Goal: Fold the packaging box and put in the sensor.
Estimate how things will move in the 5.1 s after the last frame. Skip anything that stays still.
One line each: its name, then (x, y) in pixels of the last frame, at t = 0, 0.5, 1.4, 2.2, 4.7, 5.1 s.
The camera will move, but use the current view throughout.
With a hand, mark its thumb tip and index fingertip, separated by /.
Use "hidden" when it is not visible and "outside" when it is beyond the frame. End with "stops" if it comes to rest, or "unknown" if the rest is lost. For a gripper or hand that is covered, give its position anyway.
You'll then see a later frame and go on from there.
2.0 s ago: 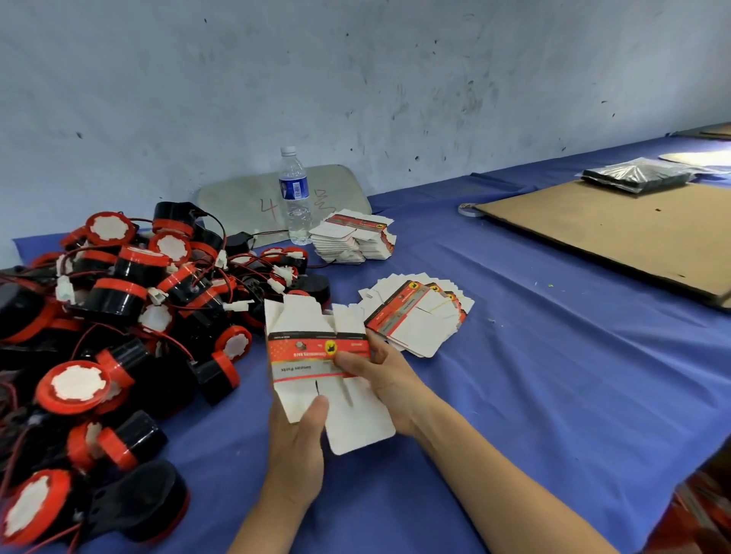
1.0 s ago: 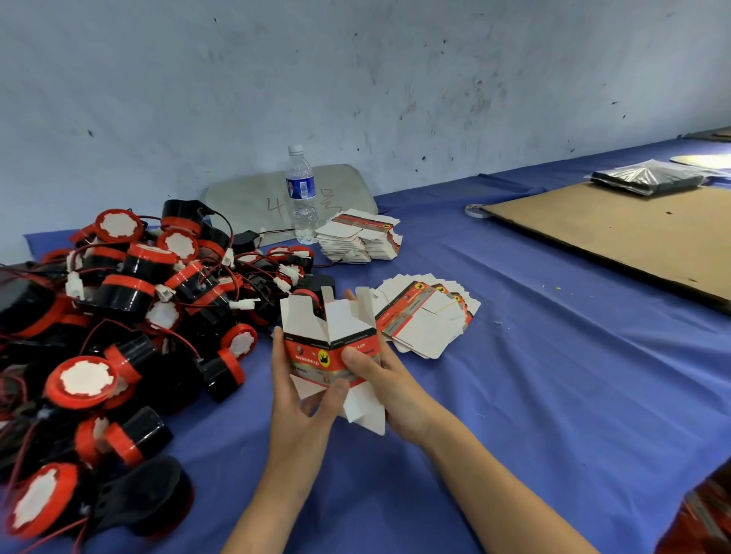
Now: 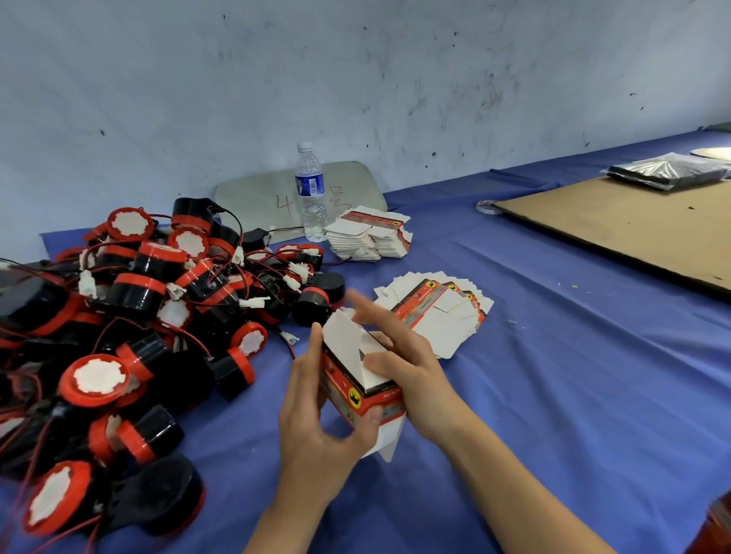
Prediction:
red and white packaging box: (360, 383) (360, 383) (357, 388) (354, 387) (336, 374) (368, 385)
black and red wired sensor: (158, 496) (158, 496) (158, 496) (158, 496) (359, 290) (352, 363)
left hand: (373, 397)/(320, 318) (371, 403)/(362, 356) (371, 400)/(355, 375) (370, 396)/(325, 332) (374, 394)/(327, 354) (369, 391)/(323, 365)
right hand: (366, 359)/(342, 298) (382, 321)/(364, 328) (383, 322)/(356, 322) (372, 326)/(340, 321) (347, 301)/(365, 278) (393, 345)/(361, 331)

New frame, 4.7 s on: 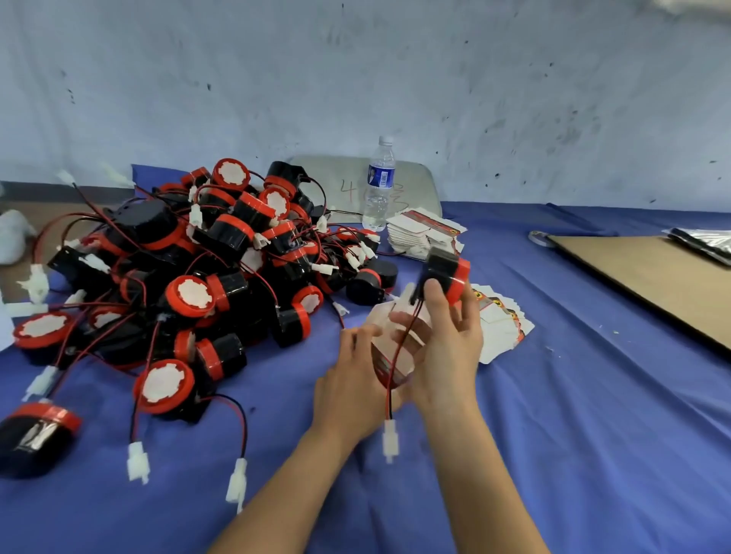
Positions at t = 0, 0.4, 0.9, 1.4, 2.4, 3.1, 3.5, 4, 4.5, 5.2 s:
red and white packaging box: (388, 348) (415, 365) (395, 357) (393, 359) (392, 358) (412, 355) (404, 360) (405, 354) (412, 349) (413, 352)
black and red wired sensor: (443, 276) (408, 341) (396, 361) (400, 371) (398, 364) (399, 368) (398, 367) (402, 366) (396, 353) (400, 355)
left hand: (419, 374)/(382, 329) (414, 370)/(379, 337) (424, 378)/(401, 323) (434, 389)/(409, 320) (417, 389)/(400, 319) (428, 381)/(407, 321) (425, 383)/(406, 317) (424, 381)/(408, 320) (386, 377)/(413, 349) (404, 374)/(426, 345)
right hand: (424, 284)/(439, 270) (443, 337)/(417, 317) (408, 347)/(391, 337) (391, 351)/(400, 360) (410, 374)/(375, 348) (468, 350)/(455, 358) (423, 335)/(406, 343) (424, 353)/(409, 344) (431, 372)/(412, 361) (433, 350)/(434, 350)

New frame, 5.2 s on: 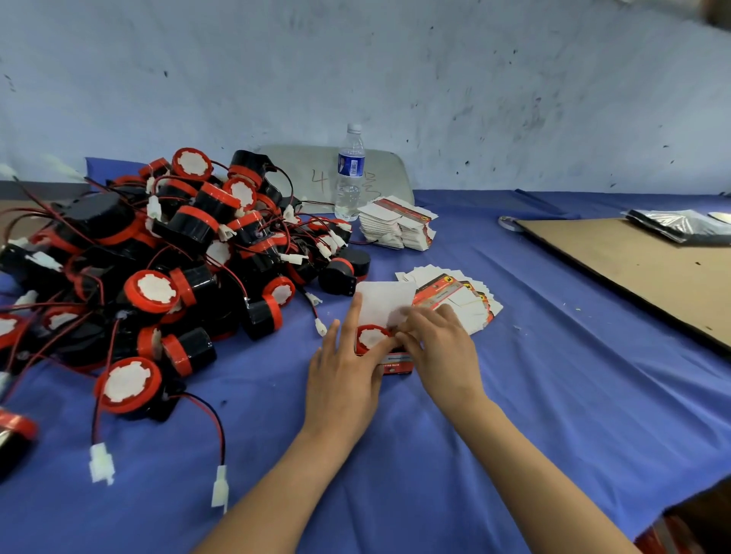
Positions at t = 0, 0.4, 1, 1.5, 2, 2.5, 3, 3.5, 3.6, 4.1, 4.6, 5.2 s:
red and white packaging box: (385, 337) (384, 334) (390, 335) (393, 343) (404, 356) (403, 360) (404, 366) (404, 371) (394, 365) (383, 364) stops
black and red wired sensor: (372, 340) (384, 341) (387, 349) (390, 355) (388, 358) (386, 362) hidden hidden hidden hidden hidden hidden
left hand: (378, 358)/(398, 329) (378, 359)/(383, 303) (373, 358)/(386, 327) (368, 366)/(390, 335) (402, 357)/(415, 344) (412, 361)/(416, 345) (383, 359)/(405, 352) (404, 363)/(407, 333) (404, 362)/(388, 311) (391, 369)/(382, 339) (361, 361)/(383, 337) (357, 357)/(384, 352)
right hand: (404, 334)/(406, 333) (403, 331)/(388, 342) (390, 355)/(391, 357) (414, 346)/(427, 327) (403, 353)/(408, 330) (414, 356)/(408, 336) (403, 360)/(407, 328) (410, 360)/(396, 338) (406, 351)/(391, 349) (393, 350)/(378, 328) (386, 369)/(383, 347) (389, 384)/(378, 354)

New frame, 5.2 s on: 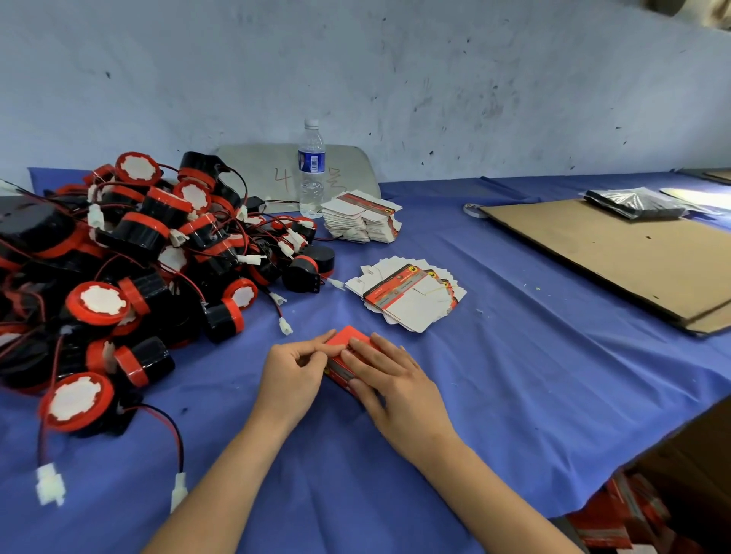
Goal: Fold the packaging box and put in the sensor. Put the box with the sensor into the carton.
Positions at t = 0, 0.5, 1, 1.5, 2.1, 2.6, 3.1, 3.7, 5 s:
red and white packaging box: (346, 358) (377, 378) (392, 394) (410, 372) hidden hidden hidden hidden hidden
red and white packaging box: (409, 296) (409, 296) (409, 296) (409, 296) (409, 296) (409, 296) (419, 288) (415, 294) (342, 333)
left hand: (321, 353)/(346, 345) (392, 402)/(379, 350) (422, 414)/(394, 380) (397, 399)/(390, 369) (393, 378)/(392, 346) (382, 368)/(389, 347) (385, 366)/(391, 342) (387, 361)/(392, 344) (355, 354)/(337, 320)
right hand: (352, 376)/(340, 348) (410, 351)/(389, 357) (429, 349)/(419, 380) (431, 349)/(424, 350) (586, 385)/(652, 388) (380, 317)/(408, 291) (401, 302)/(425, 280) (392, 315)/(412, 289) (366, 300)/(342, 302)

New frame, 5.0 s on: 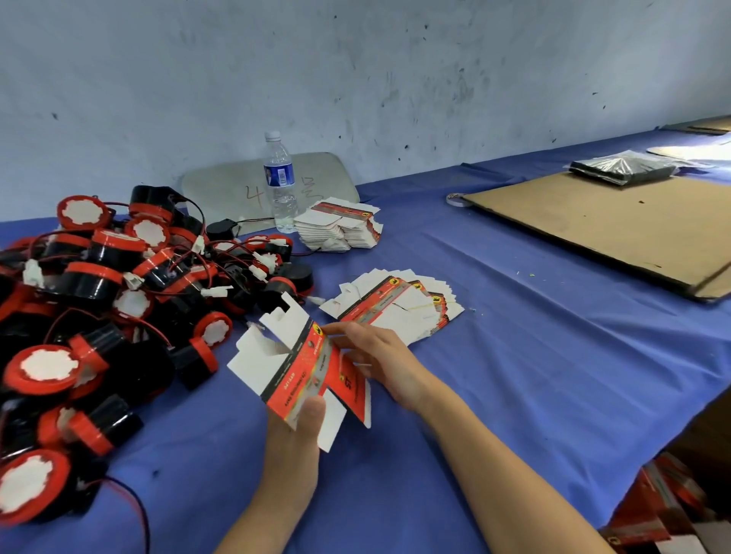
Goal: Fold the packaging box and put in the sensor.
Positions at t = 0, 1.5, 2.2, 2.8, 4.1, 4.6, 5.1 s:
red and white packaging box: (306, 371) (343, 371) (348, 382) (353, 385) (354, 387) (329, 371) (337, 367)
left hand: (321, 396)/(310, 348) (363, 398)/(283, 322) (379, 408)/(292, 315) (365, 401)/(344, 343) (378, 411)/(344, 357) (326, 365)/(302, 329) (303, 371)/(293, 325)
right hand: (339, 322)/(316, 327) (341, 319)/(328, 334) (352, 337)/(314, 304) (356, 338)/(343, 323) (363, 330)/(342, 317) (326, 347)/(308, 334) (348, 358)/(344, 367)

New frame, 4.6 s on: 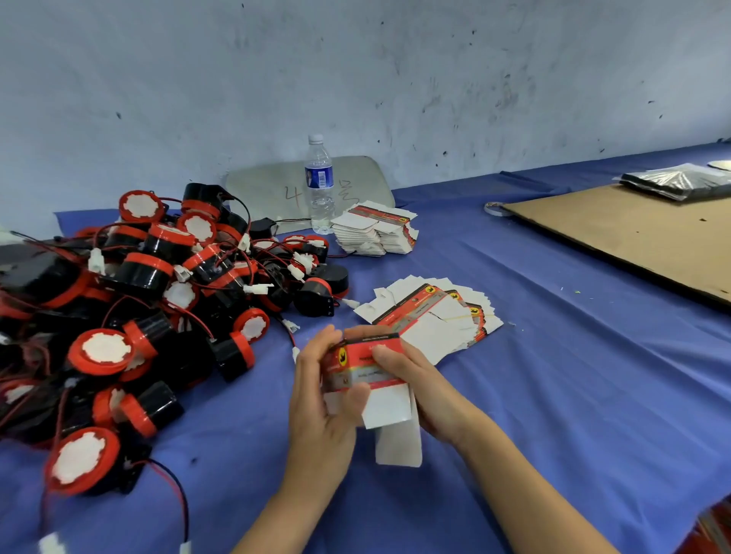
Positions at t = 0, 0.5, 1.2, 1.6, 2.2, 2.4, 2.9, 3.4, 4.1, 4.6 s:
red and white packaging box: (368, 377) (376, 372) (335, 375) (341, 380) (350, 389) (377, 396) (368, 420) (358, 406) (409, 365) (409, 365)
black and red wired sensor: (86, 460) (86, 460) (86, 460) (86, 460) (246, 343) (326, 356) (340, 368) (360, 374) (391, 371) (420, 366)
left hand: (367, 371)/(341, 332) (345, 376)/(332, 327) (338, 370)/(332, 355) unknown
right hand: (366, 352)/(345, 338) (383, 364)/(379, 373) (339, 347)/(334, 355) (130, 463)/(148, 433) (300, 326)/(283, 331) (378, 337)/(362, 344) (311, 380)/(342, 343) (328, 394)/(361, 363) (407, 352)/(383, 361) (411, 363)/(418, 346)

